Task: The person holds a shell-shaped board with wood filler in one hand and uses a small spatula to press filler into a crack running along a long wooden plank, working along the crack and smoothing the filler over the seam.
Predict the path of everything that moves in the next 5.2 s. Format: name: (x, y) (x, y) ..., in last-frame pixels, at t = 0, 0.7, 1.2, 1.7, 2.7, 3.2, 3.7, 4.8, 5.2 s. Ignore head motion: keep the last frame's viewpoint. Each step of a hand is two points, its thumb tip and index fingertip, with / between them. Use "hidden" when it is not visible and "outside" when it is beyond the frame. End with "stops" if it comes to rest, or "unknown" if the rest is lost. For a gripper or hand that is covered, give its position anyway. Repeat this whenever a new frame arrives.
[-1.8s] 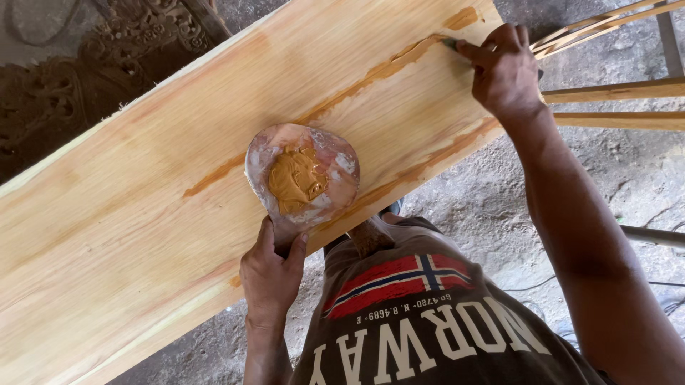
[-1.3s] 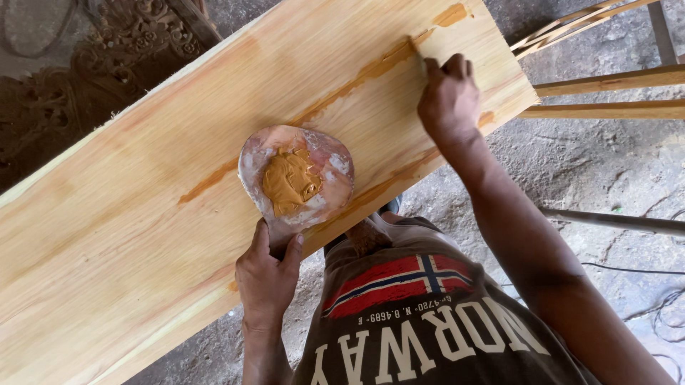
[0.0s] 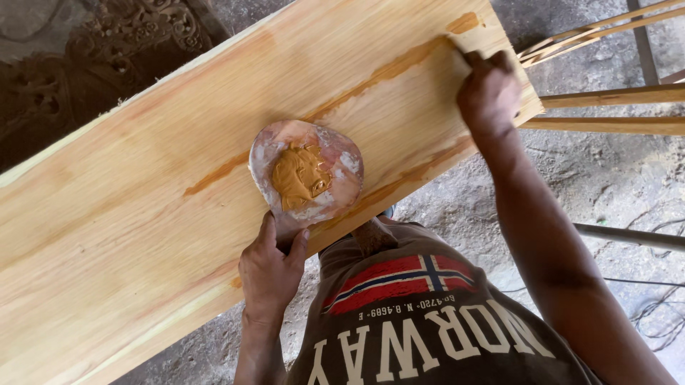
round paddle with orange filler: (304, 178) (303, 178) (303, 178) (301, 178) (302, 179) (304, 180) (303, 181) (384, 159) (382, 159)
small dark-handled spatula: (467, 57) (465, 41) (468, 44) (438, 68) (433, 68) (493, 46) (471, 48) (494, 11) (493, 19)
left hand: (305, 232)/(282, 216) (305, 234)/(284, 218) (306, 234)/(283, 215) (305, 232)/(282, 216) (306, 236)/(278, 217) (308, 237)/(284, 221) (309, 237)/(286, 219) (408, 213)/(377, 201) (406, 213)/(382, 208)
right hand: (462, 75)/(457, 67) (475, 37)/(461, 42) (480, 50)/(465, 50) (462, 73)/(451, 54) (460, 66)/(447, 51) (490, 49)/(481, 45) (491, 35)/(477, 33) (509, 4)/(492, 11) (503, 8)/(490, 19)

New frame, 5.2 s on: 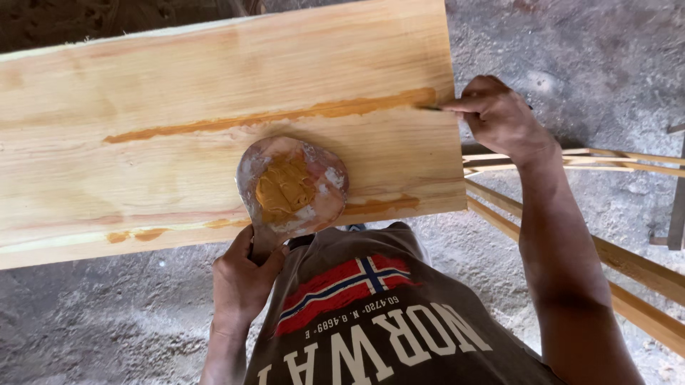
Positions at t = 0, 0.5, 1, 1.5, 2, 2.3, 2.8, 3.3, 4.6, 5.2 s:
small dark-handled spatula: (448, 109) (447, 106) (464, 101) (470, 99) (471, 99) (472, 100) (462, 98) (353, 202) (455, 96) (460, 110)
left hand: (283, 249)/(268, 234) (286, 250)/(270, 234) (290, 247)/(271, 222) (292, 245)/(271, 222) (290, 247)/(271, 220) (289, 245)/(270, 220) (287, 253)/(267, 226) (288, 259)/(261, 236) (284, 262)/(265, 237) (273, 259)/(258, 234)
right hand: (461, 103)/(444, 107) (473, 97)/(450, 102) (481, 101)/(462, 101) (477, 98)/(461, 100) (490, 101)/(472, 99) (489, 96)/(471, 100) (469, 112)/(447, 103) (375, 205)/(355, 198) (474, 98)/(460, 96) (477, 122)/(467, 107)

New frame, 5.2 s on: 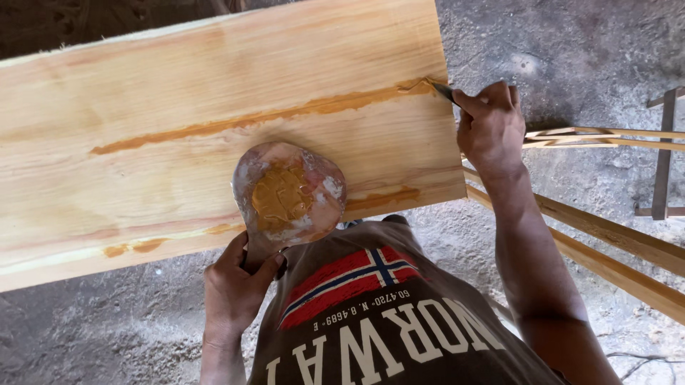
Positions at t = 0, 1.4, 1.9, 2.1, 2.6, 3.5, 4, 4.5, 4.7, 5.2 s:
round paddle with orange filler: (286, 198) (232, 194) (234, 189) (231, 189) (225, 188) (220, 189) (217, 191) (208, 192) stops
small dark-handled spatula: (452, 96) (437, 116) (458, 112) (402, 121) (398, 114) (393, 127) (337, 132) (385, 127) (335, 134) (420, 113)
left hand: (278, 257)/(261, 233) (201, 251)/(195, 220) (201, 247)/(194, 218) (201, 246)/(191, 218) (196, 247)/(186, 220) (188, 247)/(182, 219) (185, 247)/(179, 218) (178, 250)/(172, 223) stops
right hand: (470, 106)/(459, 93) (444, 118)/(439, 109) (465, 110)/(454, 109) (418, 129)/(409, 122) (410, 119)/(400, 114) (406, 138)/(402, 121) (342, 161)/(339, 141) (395, 140)/(389, 121) (347, 152)/(338, 134) (428, 123)/(421, 116)

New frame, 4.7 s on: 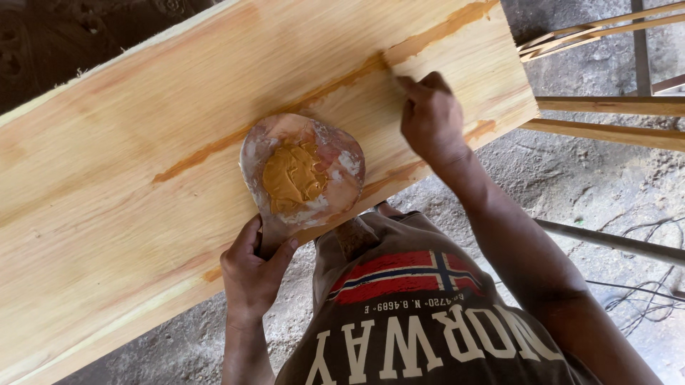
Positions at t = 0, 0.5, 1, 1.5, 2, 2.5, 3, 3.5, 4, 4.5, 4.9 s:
round paddle with orange filler: (300, 176) (296, 177) (294, 178) (292, 178) (282, 181) (273, 189) (220, 240) (139, 218) (153, 207) stops
small dark-handled spatula: (397, 81) (470, 37) (486, 36) (512, 20) (454, 54) (453, 45) (426, 57) (393, 112) (390, 84) (352, 116) (304, 139)
left hand: (292, 241)/(272, 219) (292, 243)/(270, 219) (290, 245)/(270, 220) (288, 243)/(267, 218) (281, 247)/(259, 222) (272, 255)/(251, 231) (236, 308)/(207, 288) (144, 284)/(120, 262) (154, 270)/(131, 250) (152, 267)/(125, 245) (153, 268)/(125, 245)
right hand: (413, 96)/(400, 81) (481, 45)/(470, 40) (496, 42)/(484, 29) (519, 33)/(510, 25) (462, 71)/(453, 53) (454, 66)/(446, 48) (437, 79)/(428, 66) (403, 118)/(389, 104) (405, 87)/(395, 85) (361, 132)/(353, 112) (315, 162)/(306, 136)

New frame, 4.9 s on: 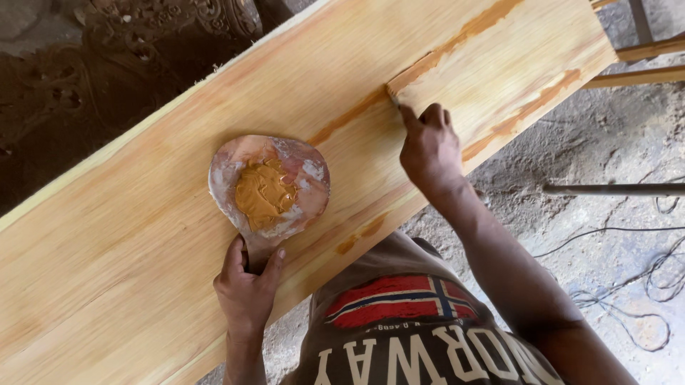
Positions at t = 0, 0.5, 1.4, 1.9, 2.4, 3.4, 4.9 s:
round paddle with orange filler: (268, 192) (266, 193) (266, 193) (255, 196) (182, 224) (229, 226) (239, 220)
small dark-handled spatula: (401, 109) (433, 90) (458, 67) (436, 86) (375, 129) (376, 119) (383, 117)
left hand: (280, 249)/(250, 230) (278, 250)/(248, 232) (277, 251)/(247, 231) (261, 257)/(236, 238) (213, 283)/(187, 269) (245, 285)/(217, 266) (251, 280)/(226, 259)
right hand: (414, 129)/(402, 107) (447, 103)/(437, 87) (467, 70)/(460, 61) (444, 97)/(427, 81) (388, 133)/(378, 118) (389, 128)/(378, 118) (390, 132)/(374, 111)

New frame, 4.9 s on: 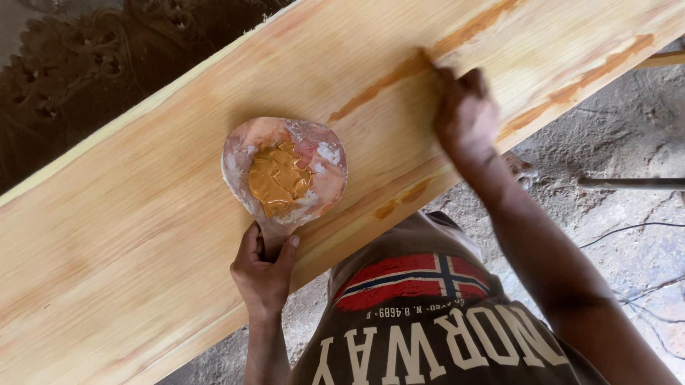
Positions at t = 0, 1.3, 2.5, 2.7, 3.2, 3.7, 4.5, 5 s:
round paddle with orange filler: (283, 178) (281, 177) (350, 183) (357, 191) (357, 220) (354, 222) (167, 328) (153, 316)
small dark-handled spatula: (439, 75) (605, 97) (591, 110) (529, 141) (610, 77) (497, 113) (322, 161) (251, 191)
left hand: (293, 239)/(268, 216) (292, 239)/(268, 217) (366, 252)/(339, 227) (375, 258)/(348, 234) (383, 281)/(349, 266) (392, 288)/(346, 280) (222, 370)/(193, 369) (187, 376)/(154, 366)
right hand: (444, 91)/(429, 68) (619, 96)/(602, 100) (588, 120)/(573, 110) (550, 141)/(551, 143) (613, 108)/(599, 86) (518, 118)/(506, 109) (333, 168)/(331, 165) (271, 179)/(252, 184)

